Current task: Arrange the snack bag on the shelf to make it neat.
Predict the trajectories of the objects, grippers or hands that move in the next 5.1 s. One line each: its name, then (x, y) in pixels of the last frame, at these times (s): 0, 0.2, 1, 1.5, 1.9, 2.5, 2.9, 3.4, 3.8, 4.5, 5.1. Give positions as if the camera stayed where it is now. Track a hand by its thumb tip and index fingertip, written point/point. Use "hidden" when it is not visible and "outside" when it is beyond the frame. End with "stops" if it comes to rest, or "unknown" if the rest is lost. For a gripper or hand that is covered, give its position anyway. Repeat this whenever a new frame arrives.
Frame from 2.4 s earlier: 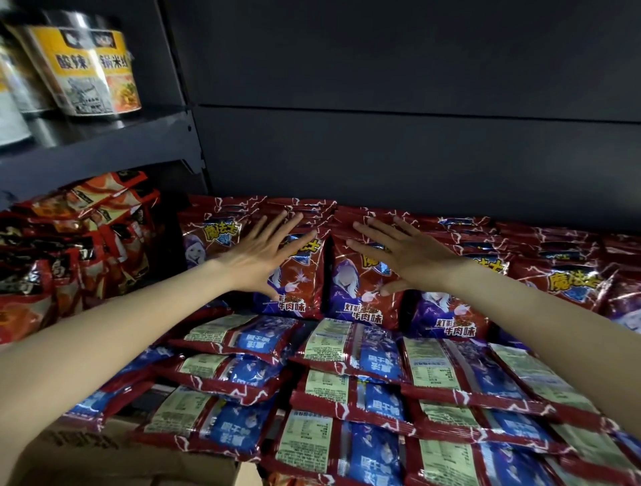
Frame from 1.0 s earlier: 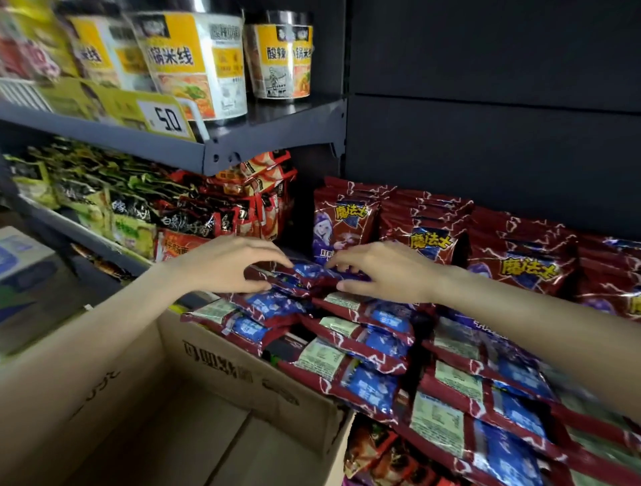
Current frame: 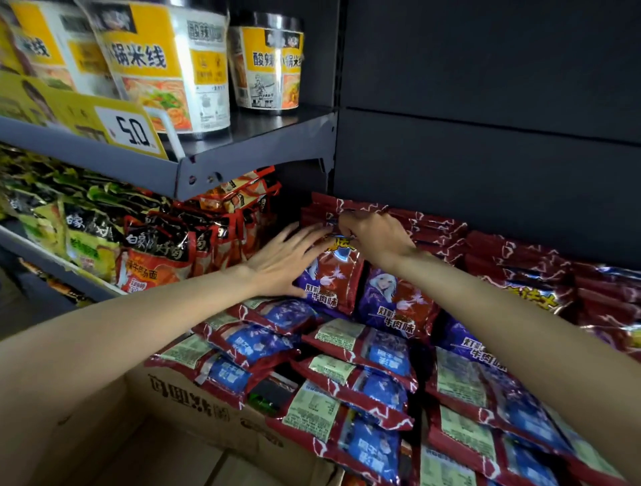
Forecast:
dark red snack bag: (275, 313) (275, 313) (277, 310) (309, 292) (324, 276) (326, 273) (328, 273) (313, 264) stops
dark red snack bag: (363, 349) (363, 349) (362, 322) (392, 310) (402, 301) (400, 300) (398, 297) (402, 292) stops
dark red snack bag: (491, 399) (491, 399) (491, 399) (491, 399) (491, 399) (491, 399) (491, 399) (491, 399) (503, 394) (503, 338) (497, 332)
dark red snack bag: (603, 446) (603, 446) (603, 446) (603, 446) (603, 446) (603, 446) (603, 446) (603, 446) (603, 431) (594, 372) (604, 373)
left hand: (310, 297)/(331, 231) (311, 290)/(331, 226) (253, 316)/(274, 306) (308, 269)/(314, 252) (336, 254)/(345, 223) (312, 315)/(345, 239) (316, 315)/(352, 239) (482, 384)/(484, 337) (516, 408)/(509, 379) (529, 320)/(554, 290) (487, 376)/(540, 311)
right hand: (361, 235)/(347, 231) (356, 232)/(350, 229) (372, 329)/(335, 302) (399, 302)/(370, 277) (423, 286)/(388, 257) (407, 341)/(381, 270) (399, 332)/(371, 267) (563, 388)/(536, 366) outside/(633, 449) (627, 368)/(600, 318) (621, 410)/(588, 316)

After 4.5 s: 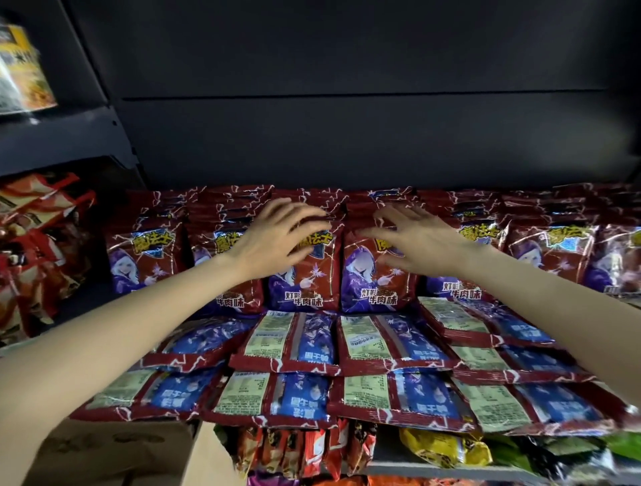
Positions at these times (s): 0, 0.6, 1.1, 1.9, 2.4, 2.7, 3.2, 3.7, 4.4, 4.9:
dark red snack bag: (481, 321) (481, 321) (481, 321) (496, 291) (466, 279) (483, 283) (475, 273) (463, 272) (472, 259) (472, 259)
dark red snack bag: hidden hidden hidden (592, 292) (559, 281) (575, 283) (559, 274) (551, 273) (560, 265) (560, 265)
left hand: (315, 248)/(326, 219) (307, 303)/(328, 239) (339, 265)/(340, 248) (529, 284)/(497, 273) (481, 285)/(479, 234) (499, 285)/(500, 238) (482, 274)/(506, 233) (463, 314)/(502, 256) (489, 295)/(507, 258) outside
right hand: (385, 259)/(362, 230) (393, 290)/(359, 231) (390, 258)/(378, 242) (611, 287)/(575, 266) (560, 275)/(533, 242) (584, 277)/(546, 245) (549, 245)/(535, 216) (564, 310)/(523, 241) (600, 275)/(568, 229) outside

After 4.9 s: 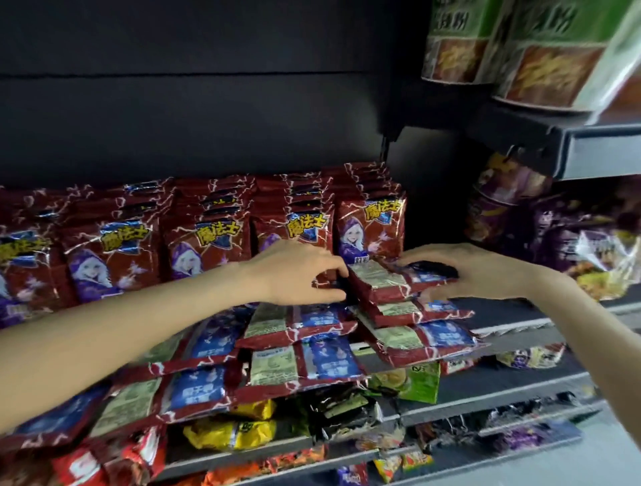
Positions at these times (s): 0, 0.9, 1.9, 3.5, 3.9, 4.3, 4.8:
dark red snack bag: (295, 321) (295, 321) (295, 321) (302, 265) (303, 262) (306, 256) (306, 256)
dark red snack bag: (399, 277) (377, 234) (384, 238) hidden hidden hidden hidden
dark red snack bag: (413, 310) (413, 310) (406, 300) (380, 252) stops
left hand: (351, 290)/(354, 267) (352, 264)/(360, 204) (367, 260)/(364, 236) (305, 309)/(325, 237) (306, 308)/(328, 236) unknown
right hand: (414, 289)/(390, 259) (390, 244)/(396, 196) (437, 315)/(407, 264) (380, 278)/(390, 207) (381, 276)/(388, 208) (400, 275)/(387, 245) (182, 376)/(165, 329)

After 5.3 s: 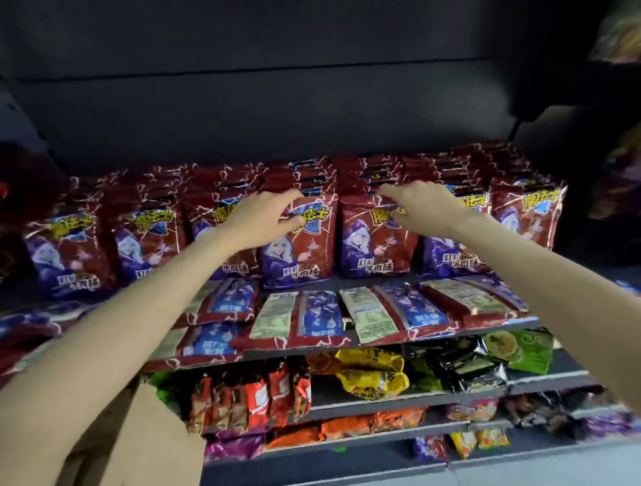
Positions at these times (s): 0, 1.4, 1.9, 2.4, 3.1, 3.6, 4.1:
dark red snack bag: hidden hidden hidden (101, 291) (139, 261) (141, 260) (146, 253)
dark red snack bag: (220, 299) (220, 299) (221, 299) (215, 278) (225, 252) (232, 249) (232, 244)
left hand: (305, 214)/(302, 190) (315, 267)/(327, 205) unknown
right hand: (399, 210)/(379, 188) (379, 265)/(343, 212) (261, 291)/(242, 276) (202, 284)/(164, 259) (210, 237)/(177, 205) (231, 276)/(199, 243) (237, 289)/(194, 244)

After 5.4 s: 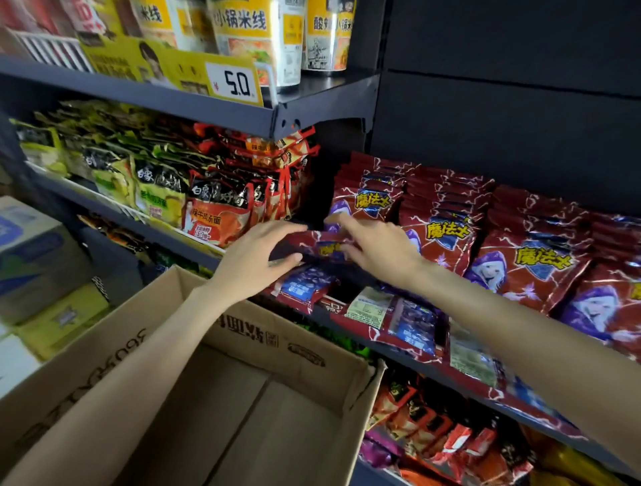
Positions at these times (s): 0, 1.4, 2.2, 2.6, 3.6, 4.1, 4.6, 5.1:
dark red snack bag: (319, 243) (348, 234) (367, 200) hidden hidden hidden hidden hidden
dark red snack bag: (298, 285) (312, 273) (338, 242) (338, 241) (347, 241) stops
dark red snack bag: (391, 319) (391, 319) (410, 265) (408, 266) (413, 259) (422, 258) (443, 270) (443, 270)
dark red snack bag: (501, 371) (501, 371) (501, 371) (501, 371) (501, 371) (501, 371) (501, 371) (531, 310)
left hand: (301, 253)/(306, 224) (292, 273)/(311, 256) (344, 210)/(343, 205) (350, 241)/(318, 189) (346, 268)/(342, 202) (352, 266)/(345, 200) (481, 401)/(516, 329) (543, 297)/(550, 272)
right hand: (340, 243)/(327, 213) (348, 253)/(332, 226) (439, 233)/(433, 216) (427, 263)/(440, 218) (405, 271)/(412, 221) (416, 277)/(420, 223) (597, 365)/(575, 315) outside

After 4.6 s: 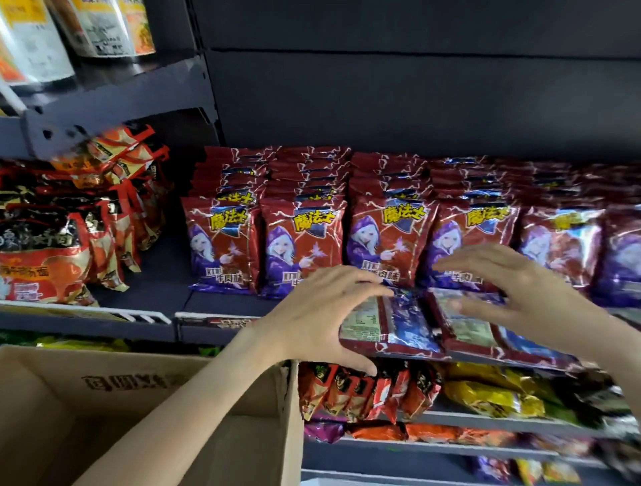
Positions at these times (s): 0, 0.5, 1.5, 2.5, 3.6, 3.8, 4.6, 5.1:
dark red snack bag: (386, 323) (401, 266) (391, 255) (321, 253) (321, 253) (321, 253) hidden hidden
dark red snack bag: (496, 329) (492, 278) (474, 255) (382, 252) stops
dark red snack bag: hidden (615, 341) (615, 341) (627, 344) (567, 268) (562, 265) (549, 262) (549, 262)
dark red snack bag: hidden outside outside outside outside outside (638, 268) (638, 268)
left hand: (378, 368)/(392, 289) (408, 251)/(408, 226) (403, 297)/(410, 229) (603, 374)/(605, 325) (572, 319)/(594, 255) (574, 314)/(593, 251) outside outside
right hand: (449, 303)/(429, 262) (523, 272)/(514, 248) (431, 278)/(470, 224) outside (613, 300)/outside (606, 299)/outside outside outside

